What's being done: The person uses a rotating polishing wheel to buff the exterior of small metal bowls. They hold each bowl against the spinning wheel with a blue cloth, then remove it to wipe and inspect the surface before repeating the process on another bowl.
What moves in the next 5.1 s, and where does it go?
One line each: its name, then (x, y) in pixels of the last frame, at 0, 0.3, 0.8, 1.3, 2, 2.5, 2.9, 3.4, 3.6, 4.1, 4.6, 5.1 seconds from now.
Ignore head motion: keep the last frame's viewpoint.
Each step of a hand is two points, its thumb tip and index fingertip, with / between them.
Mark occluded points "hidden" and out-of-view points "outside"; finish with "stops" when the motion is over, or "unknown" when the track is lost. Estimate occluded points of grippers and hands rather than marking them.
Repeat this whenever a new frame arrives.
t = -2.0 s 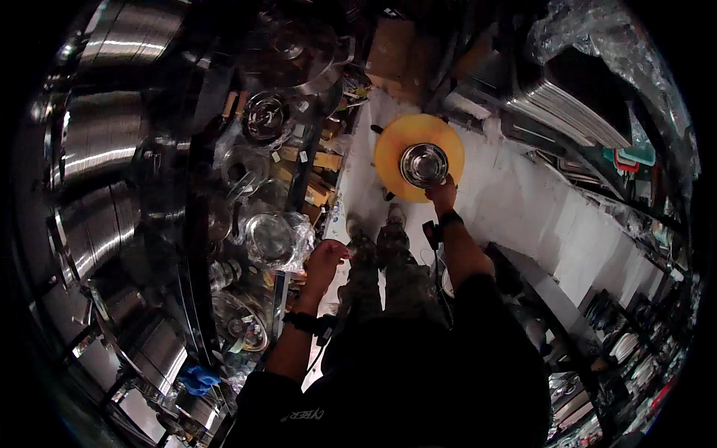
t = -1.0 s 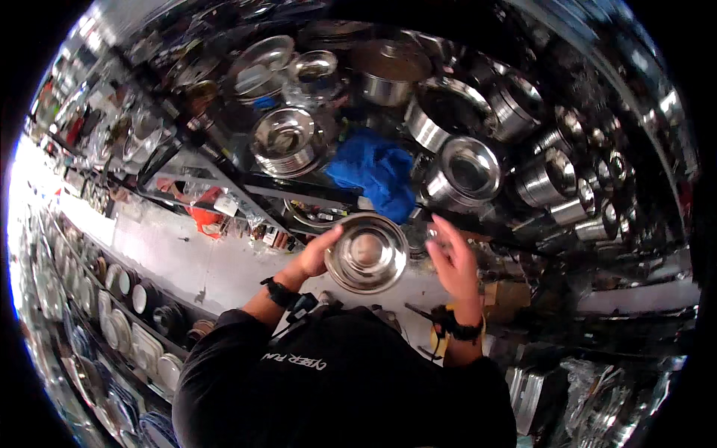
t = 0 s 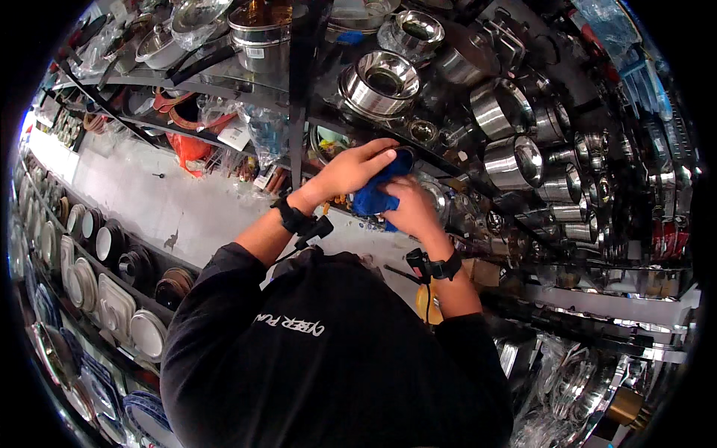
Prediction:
blue cloth: (379, 188) (376, 182) (373, 187) (392, 115) (382, 224) (382, 136) (420, 186) (384, 177) (364, 187) (464, 127) (452, 146) (452, 146)
small steel bowl: (392, 166) (383, 158) (373, 153) (398, 168) (399, 157) (402, 189) (371, 177) (380, 167) (379, 165) (369, 161) (398, 113) (381, 74)
left hand: (389, 149)/(392, 138) (375, 141)/(382, 132) (363, 143)/(368, 128) (377, 150)/(367, 110) (374, 150)/(365, 97) (378, 171)/(380, 120) (360, 162)/(367, 145) (378, 152)/(378, 146) (373, 145)/(378, 143) (338, 131)/(359, 130) (359, 95)/(363, 90) (353, 58)/(348, 50)
right hand: (386, 204)/(383, 181) (382, 196)/(382, 169) (399, 205)/(386, 181) (410, 166)/(395, 153) (411, 197)/(399, 173) (418, 186)/(404, 169) (415, 208)/(420, 191) (394, 200)/(390, 177) (378, 211)/(373, 188) (462, 148)/(472, 129) (429, 127)/(431, 106) (409, 83)/(411, 68)

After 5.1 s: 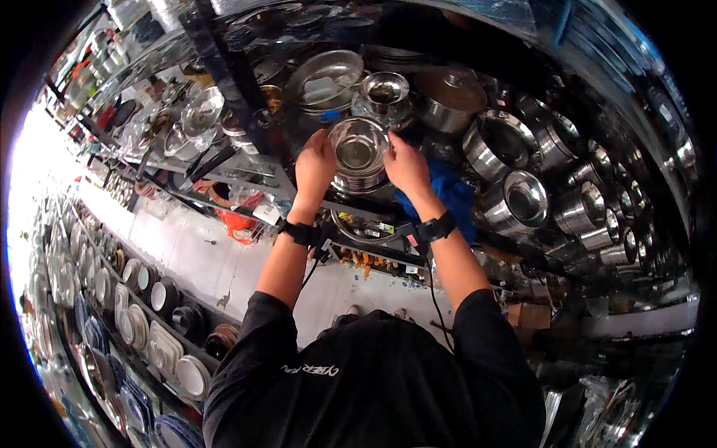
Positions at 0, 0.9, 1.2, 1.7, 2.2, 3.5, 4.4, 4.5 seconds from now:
blue cloth: (450, 196) (450, 196) (450, 196) (450, 196) (450, 196) (450, 196) (338, 266) (340, 267)
small steel bowl: hidden (489, 351) (489, 351) (489, 351) (484, 351) (397, 272) (327, 251) (328, 250)
left hand: (328, 140)/(325, 132) (460, 294)/(460, 294) (478, 309)/(473, 312) (466, 325)/(462, 324) (464, 322)/(460, 321) (358, 241)/(386, 239) (323, 233)/(334, 223) (328, 234)/(338, 225)
right hand: (388, 149)/(390, 133) (459, 319)/(454, 321) (478, 354)/(473, 355) (460, 354)/(458, 357) (460, 355)/(456, 360) (446, 238)/(462, 203) (351, 277)/(340, 255) (354, 276)/(341, 256)

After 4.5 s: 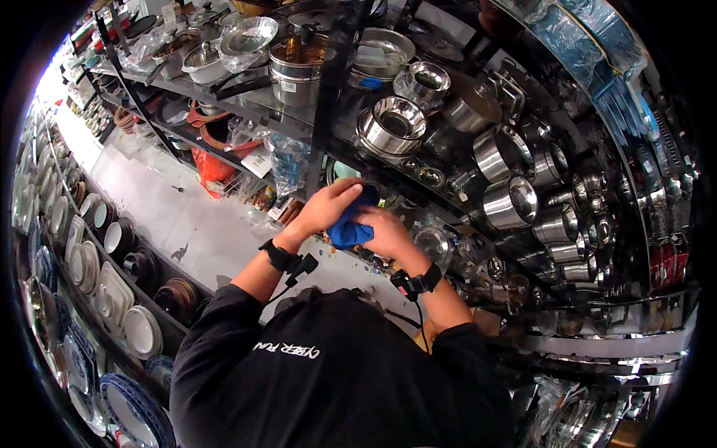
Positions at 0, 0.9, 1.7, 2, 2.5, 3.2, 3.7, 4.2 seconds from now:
blue cloth: (350, 224) (375, 221) (401, 226) (389, 172) (429, 203) (396, 219) (362, 218) (399, 228)
small steel bowl: (358, 198) (354, 188) (358, 185) (389, 228) (373, 212) (354, 211) (364, 208) (367, 196)
left hand: (355, 185)/(359, 181) (346, 187)/(353, 166) (338, 186)/(332, 140) (366, 217)/(367, 164) (349, 214)/(354, 157) (344, 195)/(349, 183) (358, 192)/(360, 189) (348, 173)/(359, 170)
right hand: (361, 236)/(354, 213) (398, 235)/(387, 213) (407, 224)/(399, 203) (406, 218)/(398, 198) (428, 221)/(423, 202) (401, 231)/(404, 215) (372, 238)/(368, 218) (420, 246)/(411, 226)

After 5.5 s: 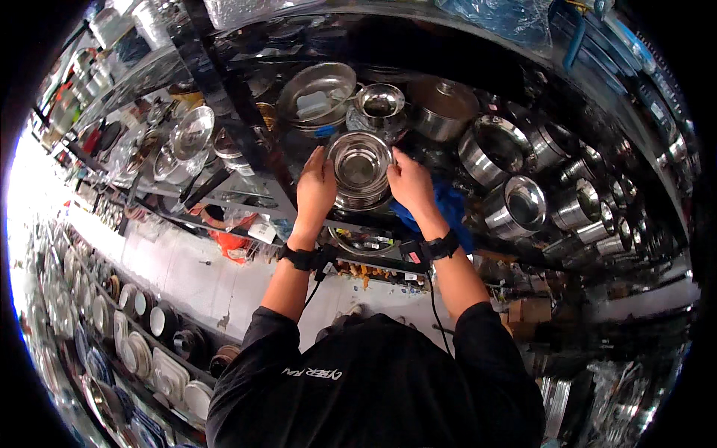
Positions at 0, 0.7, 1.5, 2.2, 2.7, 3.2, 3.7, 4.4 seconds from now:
blue cloth: (446, 209) (446, 209) (446, 209) (446, 209) (446, 209) (446, 209) (421, 211) (350, 250)
small steel bowl: hidden (496, 350) (496, 350) (489, 349) (530, 324) (459, 294) (339, 271) (326, 254)
left hand: (327, 162)/(323, 149) (442, 268)/(449, 264) (473, 322)/(469, 322) (467, 319)/(465, 320) (501, 315)/(498, 306) (418, 268)/(435, 262) (310, 257)/(332, 241) (330, 248)/(325, 230)
right hand: (391, 165)/(392, 151) (435, 285)/(431, 281) (470, 354)/(465, 357) (464, 359)/(464, 362) (516, 341)/(514, 338) (488, 284)/(490, 264) (425, 222)/(430, 205) (355, 268)/(350, 246)

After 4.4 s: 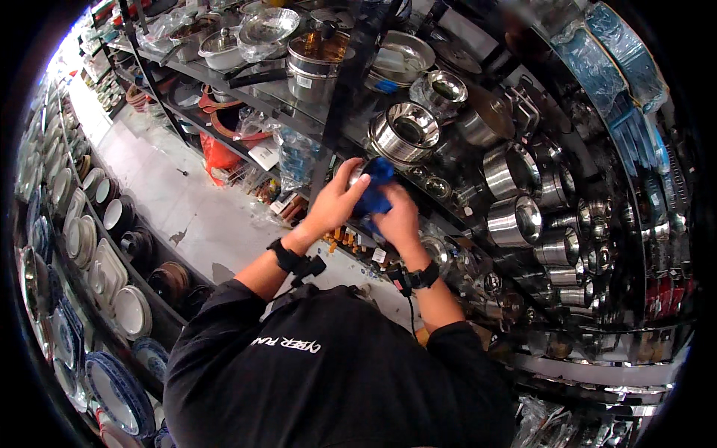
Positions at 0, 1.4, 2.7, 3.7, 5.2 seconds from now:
blue cloth: (374, 193) (375, 253) (411, 240) (368, 224) (459, 200)
small steel bowl: (367, 179) (385, 201) (377, 188) (384, 209) (413, 124)
left hand: (366, 179)/(362, 163) (370, 187)/(357, 145) (357, 186)/(360, 161) (372, 187)/(374, 188) (393, 108)/(388, 97)
right hand: (369, 211)/(374, 189) (395, 226)/(390, 207) (429, 241)/(423, 226) (370, 254)/(369, 235) (434, 138)/(439, 128)

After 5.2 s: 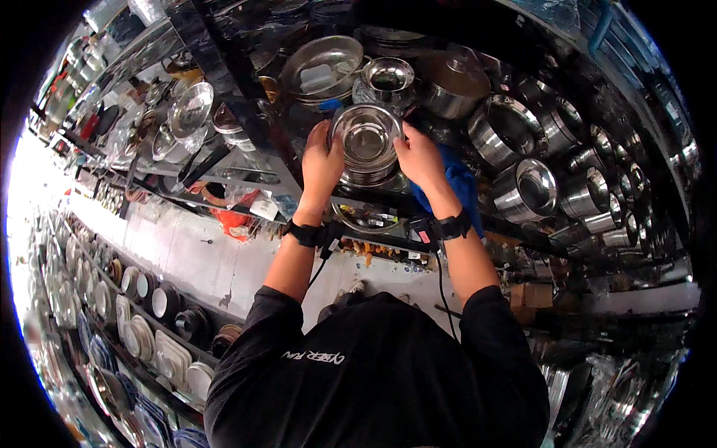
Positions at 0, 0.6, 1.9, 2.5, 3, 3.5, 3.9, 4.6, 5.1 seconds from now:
blue cloth: (457, 185) (457, 185) (457, 185) (457, 185) (457, 185) (434, 178) (389, 236) (354, 230) (419, 207)
small steel bowl: hidden (518, 319) (492, 333) (519, 330) (530, 285) (377, 300) (317, 293) (321, 286) (321, 305)
left hand: (336, 133)/(328, 122) (412, 211)/(422, 201) (475, 308)/(471, 311) (485, 303)/(483, 305) (489, 263)/(491, 262) (337, 242)/(366, 231) (326, 238)/(336, 222) (329, 232)/(347, 225) (329, 244)/(343, 230)
right hand: (397, 139)/(399, 123) (421, 217)/(421, 209) (463, 338)/(462, 339) (501, 342)/(499, 340) (511, 294)/(509, 281) (435, 197)/(448, 167) (396, 243)/(402, 217) (363, 259)/(355, 231) (425, 242)/(421, 215)

